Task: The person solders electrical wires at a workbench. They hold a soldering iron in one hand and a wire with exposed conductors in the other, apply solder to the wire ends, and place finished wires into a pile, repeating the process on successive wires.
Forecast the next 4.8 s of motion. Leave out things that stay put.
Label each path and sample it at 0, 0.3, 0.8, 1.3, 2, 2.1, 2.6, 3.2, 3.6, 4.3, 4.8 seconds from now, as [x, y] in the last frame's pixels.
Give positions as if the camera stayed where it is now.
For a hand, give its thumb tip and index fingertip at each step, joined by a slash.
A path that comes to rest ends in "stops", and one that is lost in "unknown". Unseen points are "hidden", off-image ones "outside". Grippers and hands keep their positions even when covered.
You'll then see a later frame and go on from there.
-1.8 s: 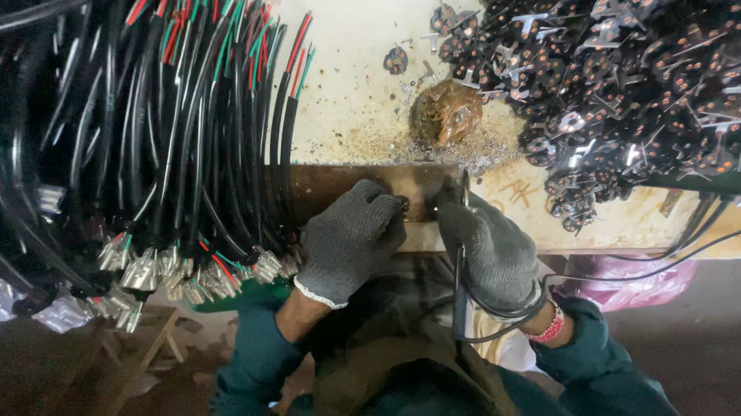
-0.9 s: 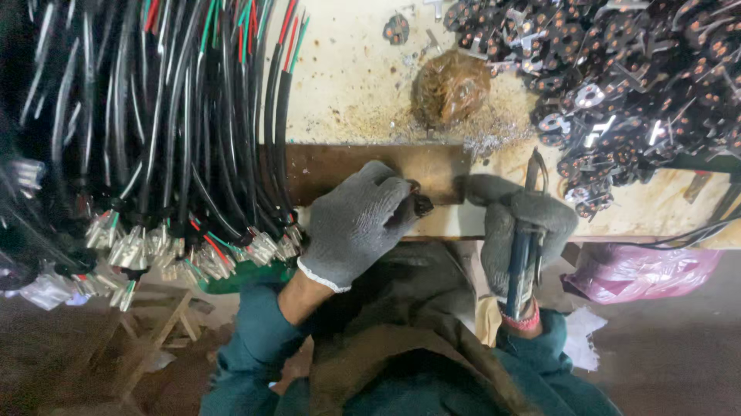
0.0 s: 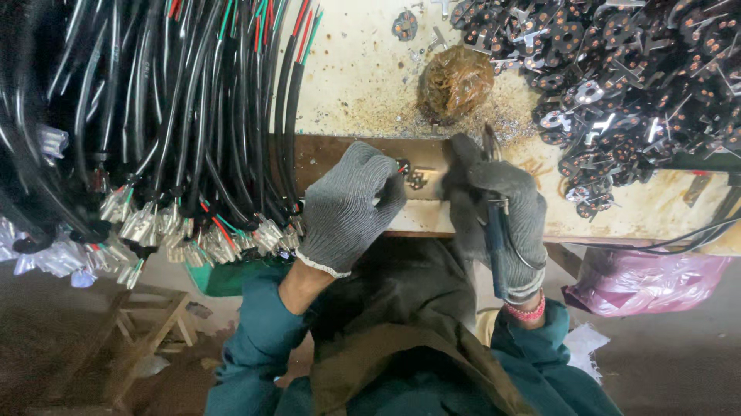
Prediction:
soldering iron: [494, 214] [457, 225] [513, 225] [520, 218] [515, 201] [518, 202] [543, 249] [482, 242] [498, 238] [498, 234] [515, 235]
black cable with round contact disc: [401, 171] [400, 172] [424, 191] [408, 240] hidden hidden hidden hidden hidden hidden hidden
black cable with colored leads: [289, 121] [289, 121] [289, 121] [289, 121] [298, 92] [300, 87] [408, 229] [396, 218] [401, 213] [401, 226] [409, 225]
round black contact disc: [416, 179] [414, 181] [438, 165] stops
left hand: [396, 180]/[396, 171] [397, 187]/[395, 169] [420, 205]/[420, 193] [393, 257]/[403, 220] [293, 126]/[289, 109] [304, 131]/[295, 110] [423, 227]/[431, 208] [408, 220]/[407, 207] [409, 219]/[409, 206] [419, 231]/[415, 216] [433, 228]/[434, 217]
right hand: [456, 192]/[480, 176] [418, 204]/[444, 185] [489, 207]/[505, 187] [479, 193]/[510, 182] [487, 176]/[506, 170] [492, 171]/[496, 172] [508, 197]/[519, 182] [449, 216]/[450, 214] [439, 223]/[453, 216] [436, 223]/[450, 206] [455, 222]/[483, 212]

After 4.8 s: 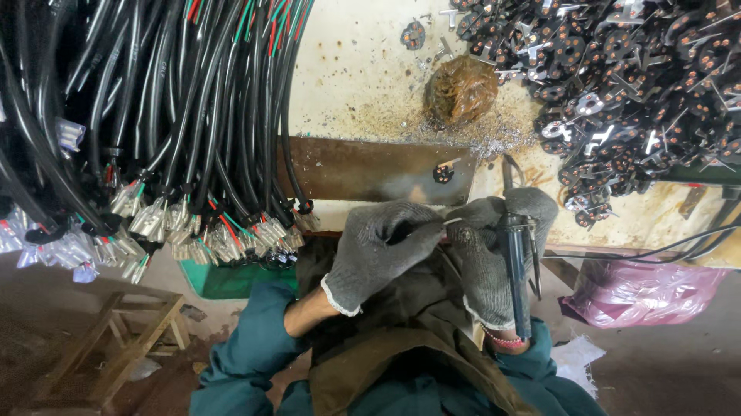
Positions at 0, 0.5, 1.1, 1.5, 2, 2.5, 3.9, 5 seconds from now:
soldering iron: [515, 243] [478, 222] [467, 230] [503, 239] [480, 259] [477, 258] [467, 258] [543, 276]
black cable with colored leads: [411, 230] [414, 122] [409, 195] [410, 194] [410, 200] [410, 210] [421, 214] [419, 205]
round black contact disc: [443, 173] [444, 172] [428, 176] [432, 178] [431, 177] [431, 176] [434, 177] [434, 186]
left hand: [435, 233]/[436, 222] [436, 119]/[424, 116] [417, 197]/[411, 183] [422, 196]/[418, 182] [423, 197]/[418, 182] [428, 200]/[423, 185] [427, 213]/[428, 188] [429, 202]/[425, 195]
right hand: [456, 228]/[483, 219] [432, 188]/[474, 173] [431, 196]/[451, 184] [473, 219]/[490, 196] [462, 229]/[461, 228] [466, 242]/[474, 237] [443, 239]/[458, 230] [488, 256]/[483, 234]

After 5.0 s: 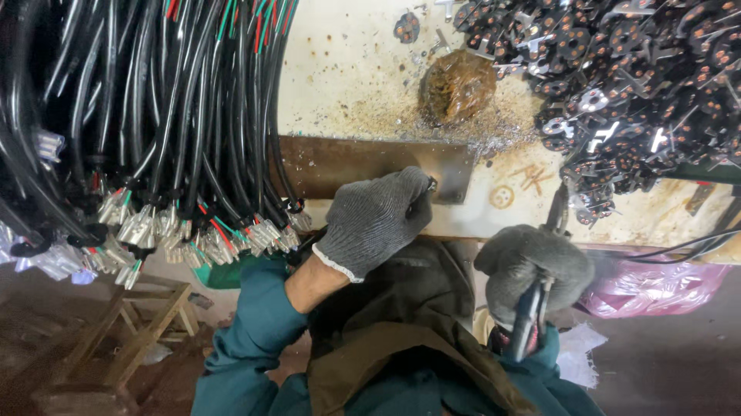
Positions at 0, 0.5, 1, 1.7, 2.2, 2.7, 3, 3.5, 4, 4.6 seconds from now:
soldering iron: [541, 277] [450, 244] [489, 249] [508, 231] [511, 246] [524, 227] [511, 237] [491, 231] [484, 231] [490, 227]
black cable with colored leads: [417, 201] [418, 195] [409, 209] [414, 212] [415, 207] [424, 86] [399, 195] [427, 205] [431, 199] [429, 199]
round black contact disc: [431, 184] [430, 176] [416, 173] [432, 182] [436, 170] [408, 30] [409, 154] [446, 184] [445, 181] [451, 181]
left hand: [427, 198]/[422, 191] [429, 190]/[415, 185] [414, 226]/[418, 200] [430, 224]/[430, 213] [438, 204]/[433, 198] [436, 90]/[429, 84] [417, 196]/[412, 186] [427, 206]/[431, 187] [437, 206]/[435, 192] [441, 194]/[434, 185]
right hand: [486, 256]/[481, 233] [438, 235]/[433, 238] [436, 228]/[439, 223] [468, 228]/[489, 196] [465, 214]/[497, 211] [479, 192]/[498, 183] [467, 194]/[470, 179] [451, 201]/[464, 180] [442, 210]/[458, 176] [451, 198]/[459, 175]

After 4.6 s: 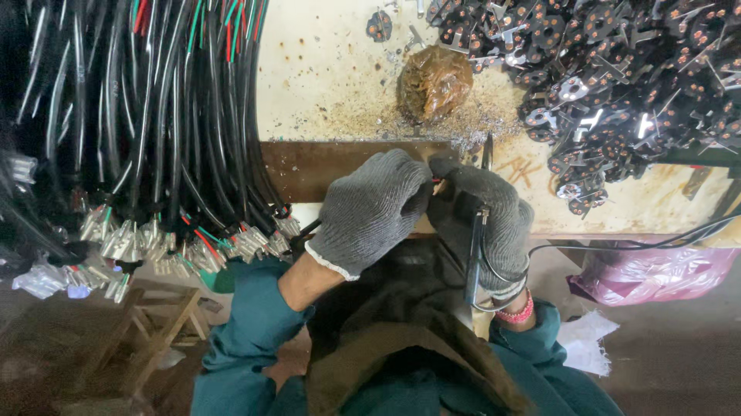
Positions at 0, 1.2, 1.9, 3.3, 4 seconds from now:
soldering iron: [479, 222] [479, 255] [489, 253] [549, 255] [546, 180]
black cable with colored leads: [417, 196] [416, 207] [419, 204] [403, 192] [390, 192]
round black contact disc: [438, 177] [437, 176] [438, 181] [412, 178] [401, 176]
left hand: [428, 190]/[421, 182] [432, 191]/[423, 183] [431, 197]/[430, 179] [407, 192]/[403, 183] [396, 188]/[392, 186]
right hand: [439, 193]/[445, 171] [467, 217]/[470, 212] [470, 218]/[473, 214] [529, 228]/[535, 210] [529, 123]/[538, 119]

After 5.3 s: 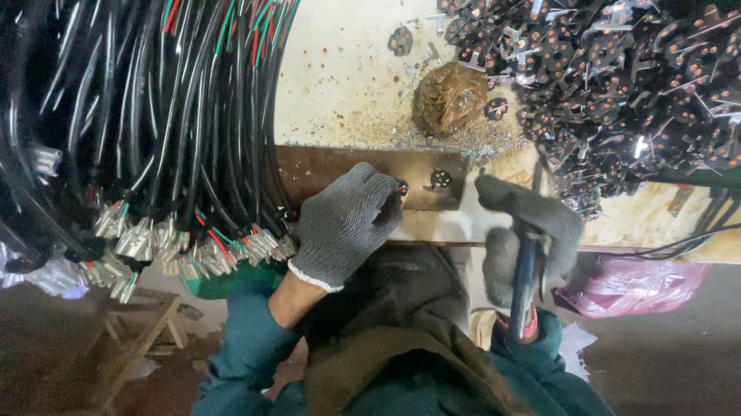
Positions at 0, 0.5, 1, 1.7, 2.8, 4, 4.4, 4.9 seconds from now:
soldering iron: [529, 248] [503, 239] [517, 223] [497, 214] [521, 259] [500, 255] [503, 249] [492, 260]
black cable with colored leads: [391, 199] [417, 214] [454, 273] hidden hidden hidden hidden hidden
black cable with colored leads: hidden hidden hidden [265, 81] [416, 243] [400, 236] [404, 232] [402, 226]
round black contact disc: [401, 187] [426, 204] hidden hidden hidden hidden hidden hidden
left hand: [394, 205]/[395, 191] [424, 227]/[417, 205] [421, 278]/[436, 241] [240, 130]/[238, 125] [419, 261]/[425, 242] [413, 237]/[407, 220] [418, 239]/[416, 224] [418, 229]/[415, 221]
right hand: [492, 222]/[512, 202] [457, 211]/[467, 201] [481, 198]/[502, 186] [463, 188]/[485, 172] [496, 217]/[511, 214] [436, 237]/[443, 219] [451, 235]/[454, 217] [434, 238]/[462, 214]

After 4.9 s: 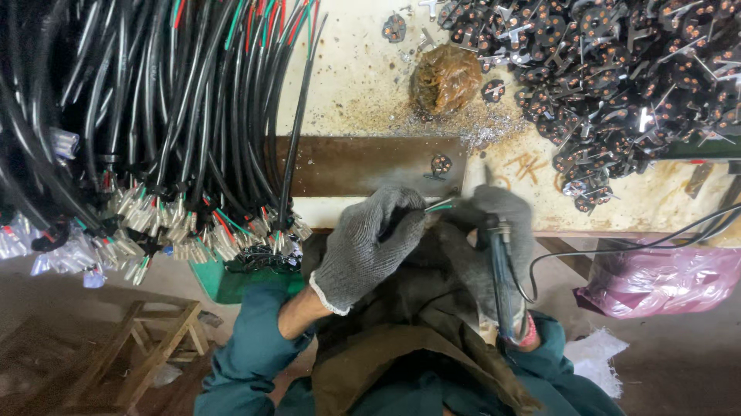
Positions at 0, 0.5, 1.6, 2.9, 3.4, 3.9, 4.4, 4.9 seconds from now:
soldering iron: [498, 248] [524, 235] [469, 220] [474, 251] [478, 250] [469, 254] [474, 256] [477, 255]
black cable with colored leads: [405, 216] [415, 221] [406, 181] [419, 200] [422, 198] stops
round black contact disc: [441, 164] [441, 164] [428, 174] [433, 171] [436, 171] hidden hidden hidden
left hand: [421, 219]/[418, 211] [441, 230]/[440, 218] [414, 189]/[409, 175] [426, 197]/[426, 180] [427, 193]/[431, 174] [429, 206]/[428, 183] stops
right hand: [438, 229]/[466, 203] [457, 226]/[463, 212] [428, 198]/[447, 168] [448, 228]/[460, 221] [452, 229]/[460, 221] [450, 233]/[458, 228] stops

